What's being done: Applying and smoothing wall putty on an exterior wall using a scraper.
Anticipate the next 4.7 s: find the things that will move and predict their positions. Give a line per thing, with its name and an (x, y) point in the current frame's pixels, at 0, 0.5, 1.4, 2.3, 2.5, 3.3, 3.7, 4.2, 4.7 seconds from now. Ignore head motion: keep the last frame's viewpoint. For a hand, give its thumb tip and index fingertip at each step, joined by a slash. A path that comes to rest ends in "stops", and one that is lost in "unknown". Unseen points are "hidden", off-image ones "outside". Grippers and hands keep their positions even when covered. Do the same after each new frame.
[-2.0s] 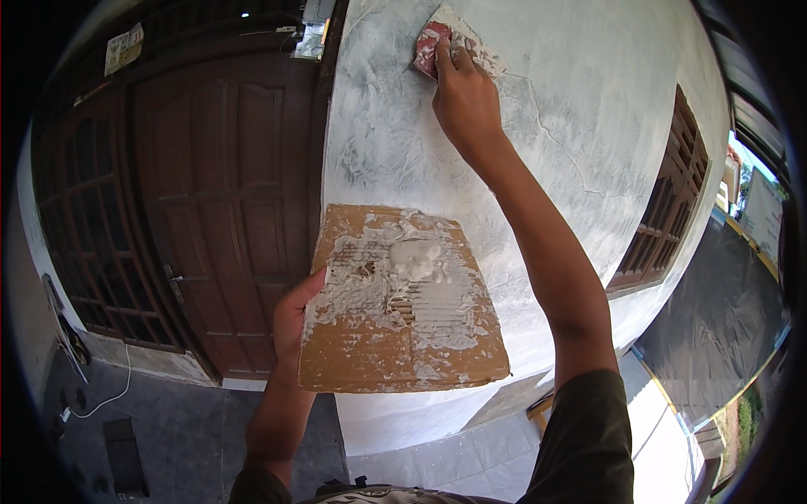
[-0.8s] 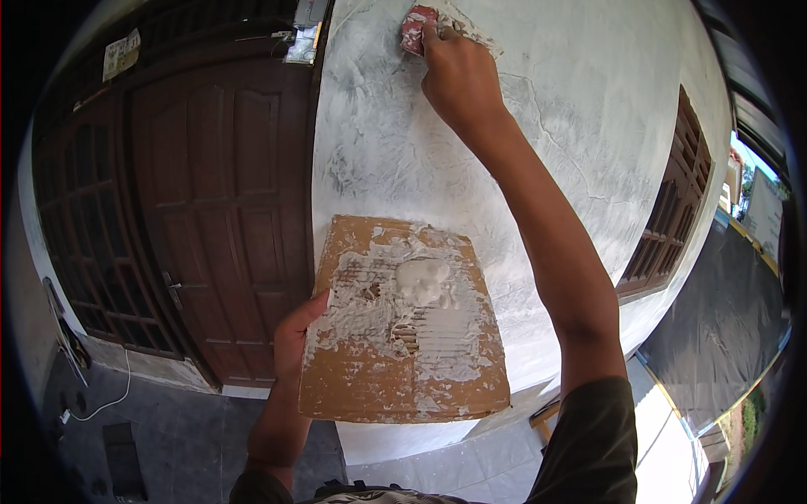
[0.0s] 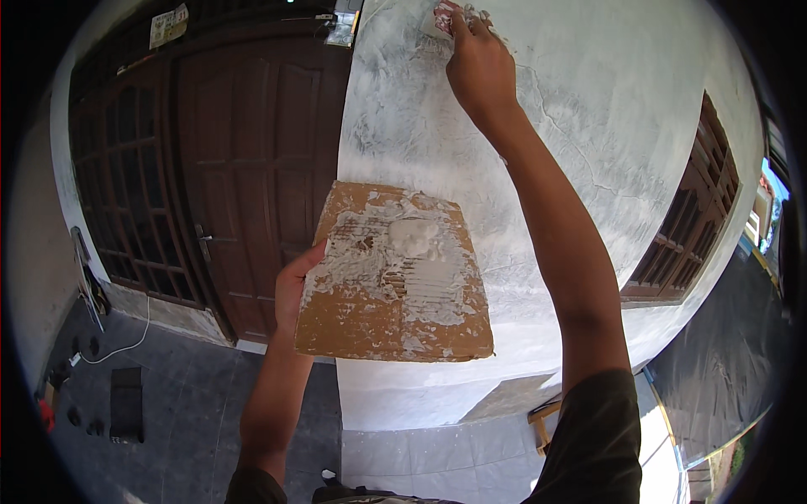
putty-smeared cardboard palette: (395, 272) (366, 279) (331, 279) (350, 285) (347, 290) (337, 296) (341, 301) (335, 334) (332, 338)
red-handled putty scraper: (460, 20) (438, 23) (412, 19) (429, 25) (429, 36) (415, 46) (411, 109) (425, 59) (432, 70)
left hand: (321, 243)/(353, 232) (297, 245)/(330, 236) (264, 245)/(294, 237) (283, 255)/(313, 246) (280, 260)/(312, 251) (270, 266)/(302, 258) (277, 269)/(308, 262) (266, 303)/(296, 296) (262, 309)/(292, 302)
right hand: (464, 50)/(456, 19) (430, 49)/(428, 41) (417, 42)/(416, 27) (433, 63)/(428, 24) (414, 64)/(414, 44) (398, 73)/(393, 40) (417, 135)/(396, 88) (404, 87)/(403, 46) (422, 112)/(420, 63)

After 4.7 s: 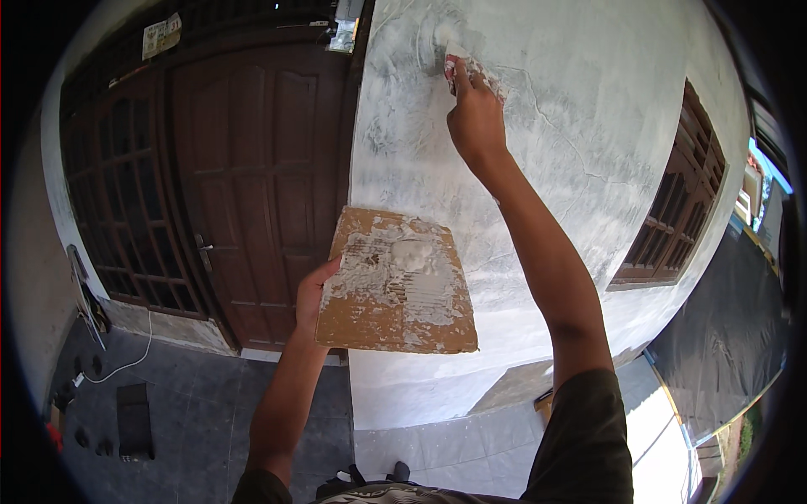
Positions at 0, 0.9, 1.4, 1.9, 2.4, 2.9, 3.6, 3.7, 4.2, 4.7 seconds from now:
putty-smeared cardboard palette: (398, 280) (391, 290) (387, 290) (380, 275) (453, 315) (481, 294) (487, 234) (481, 226) (455, 228) (440, 220)
red-handled putty scraper: (469, 76) (447, 56) (423, 135) (440, 224) (502, 305) (525, 291) (541, 126) (544, 88) (480, 51) (478, 73)
left hand: (336, 258)/(363, 251) (331, 271)/(357, 264) (332, 271)/(356, 263) (330, 268)/(352, 259) (412, 310)/(428, 301) (444, 290)/(456, 283) (441, 226)/(456, 218) (435, 217)/(450, 210) (408, 218)/(426, 211) (390, 208)/(409, 202)
right hand: (462, 105)/(460, 70) (427, 84)/(430, 48) (431, 151)/(421, 120) (462, 225)/(450, 205) (515, 298)/(505, 285) (538, 283)/(520, 275) (559, 128)/(550, 117) (555, 94)/(550, 83) (471, 74)/(465, 50) (477, 96)/(469, 67)

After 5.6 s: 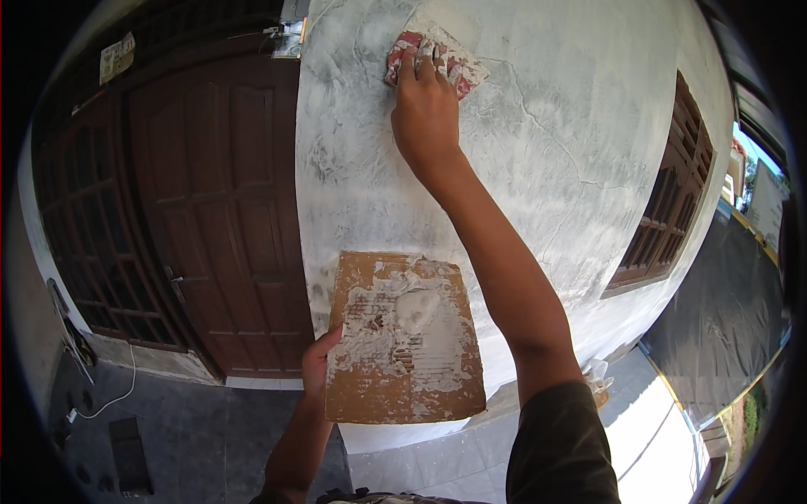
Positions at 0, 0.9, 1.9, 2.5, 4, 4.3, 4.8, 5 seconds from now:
putty-smeared cardboard palette: (403, 336) (381, 390) (353, 378) hidden (362, 396) (364, 394) (385, 404) (392, 407)
red-handled putty scraper: (434, 60) (463, 28) (355, 114) (446, 34) (413, 224) (427, 333) (448, 372) (448, 380)
left hand: (335, 328)/(360, 315) (307, 381)/(334, 366) (287, 367)/(312, 355) unknown
right hand: (416, 93)/(413, 55) (440, 45)/(453, 4) (331, 151)/(338, 108) (400, 38)/(437, 8) (456, 225)/(437, 196) (461, 332)/(443, 311) (469, 365)/(456, 351) (468, 372)/(453, 361)

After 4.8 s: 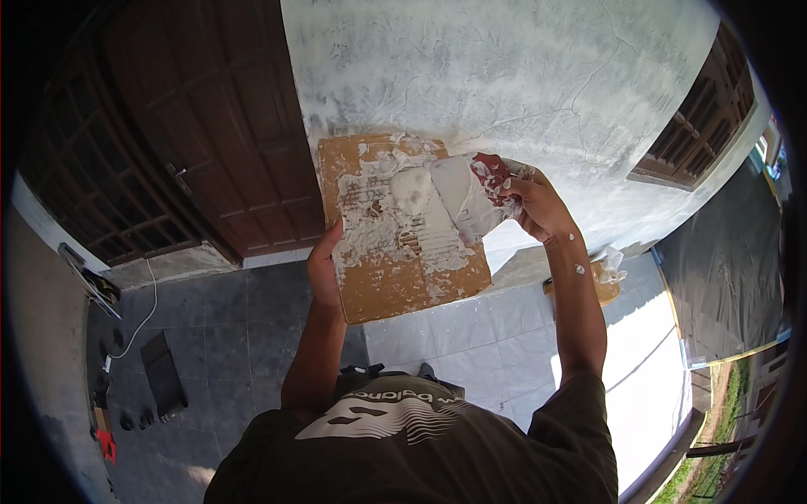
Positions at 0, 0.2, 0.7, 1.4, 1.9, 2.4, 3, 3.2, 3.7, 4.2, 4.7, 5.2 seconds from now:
putty-smeared cardboard palette: (402, 226) (411, 232) (435, 206) (449, 148) (430, 147) (425, 152) (411, 168) (413, 169) (418, 179) (398, 173) stops
red-handled putty scraper: (477, 194) (477, 206) (498, 164) hidden outside hidden outside outside hidden hidden outside hidden
right hand: (503, 188)/(486, 171) (500, 197)/(483, 184) (522, 167)/(494, 150) unknown

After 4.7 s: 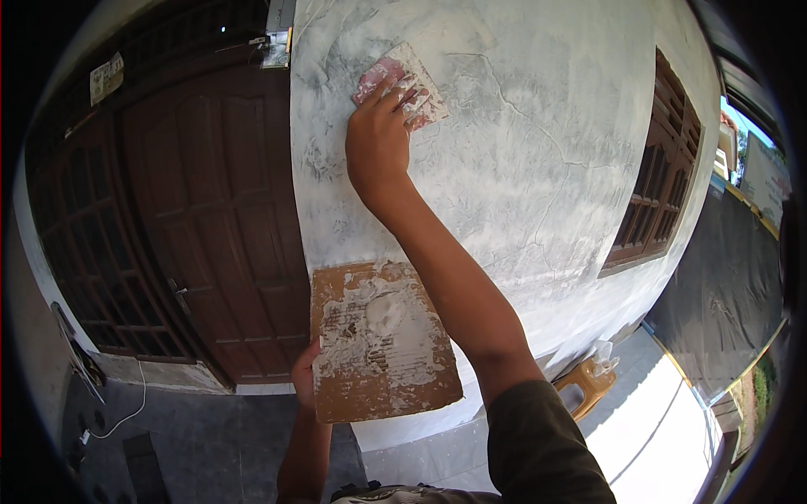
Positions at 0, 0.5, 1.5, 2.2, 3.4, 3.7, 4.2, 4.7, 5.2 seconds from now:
putty-smeared cardboard palette: (385, 345) (386, 349) (382, 368) (468, 360) (533, 351) (521, 344) (516, 314) (527, 295) (504, 301)
red-handled putty scraper: (401, 87) (477, 37) (363, 154) (515, 316) (561, 334) (548, 327) (550, 276) (606, 122) (524, 95)
right hand: (377, 121)/(394, 84) (461, 78)/(482, 38) (371, 197)/(372, 161) (530, 312)/(520, 303) (571, 323)/(559, 318) (562, 317)/(549, 313) (566, 276)/(545, 260) (610, 136)/(612, 119) (519, 120)/(518, 89)

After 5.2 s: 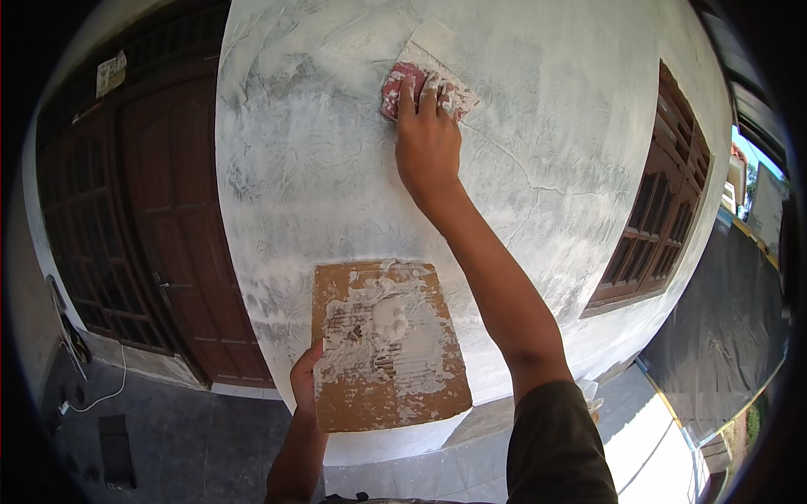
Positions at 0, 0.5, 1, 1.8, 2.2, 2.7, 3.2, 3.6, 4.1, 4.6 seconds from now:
putty-smeared cardboard palette: (386, 345) (367, 348) (361, 350) (357, 371) (349, 370) (345, 372) (369, 379) (402, 372) (396, 353) (400, 359)
red-handled putty scraper: (427, 86) (444, 30) (401, 76) (398, 52) (365, 110) (414, 316) (433, 357) (450, 353) (447, 335) (448, 348)
left hand: (317, 341)/(341, 325) (298, 341)/(322, 327) (298, 341)/(321, 329) (294, 358)/(317, 347) (288, 360)/(311, 348) (290, 365)/(311, 354) (315, 370)/(334, 360) (355, 363)/(371, 353) (349, 345)/(367, 337) (356, 350)/(371, 340)
right hand: (423, 119)/(415, 78) (436, 68)/(445, 30) (389, 111)/(392, 72) (377, 85)/(389, 45) (354, 153)/(354, 112) (436, 317)/(429, 295) (450, 346)/(442, 335) (461, 342)/(451, 336) (459, 322)/(446, 318) (458, 334)/(447, 331)

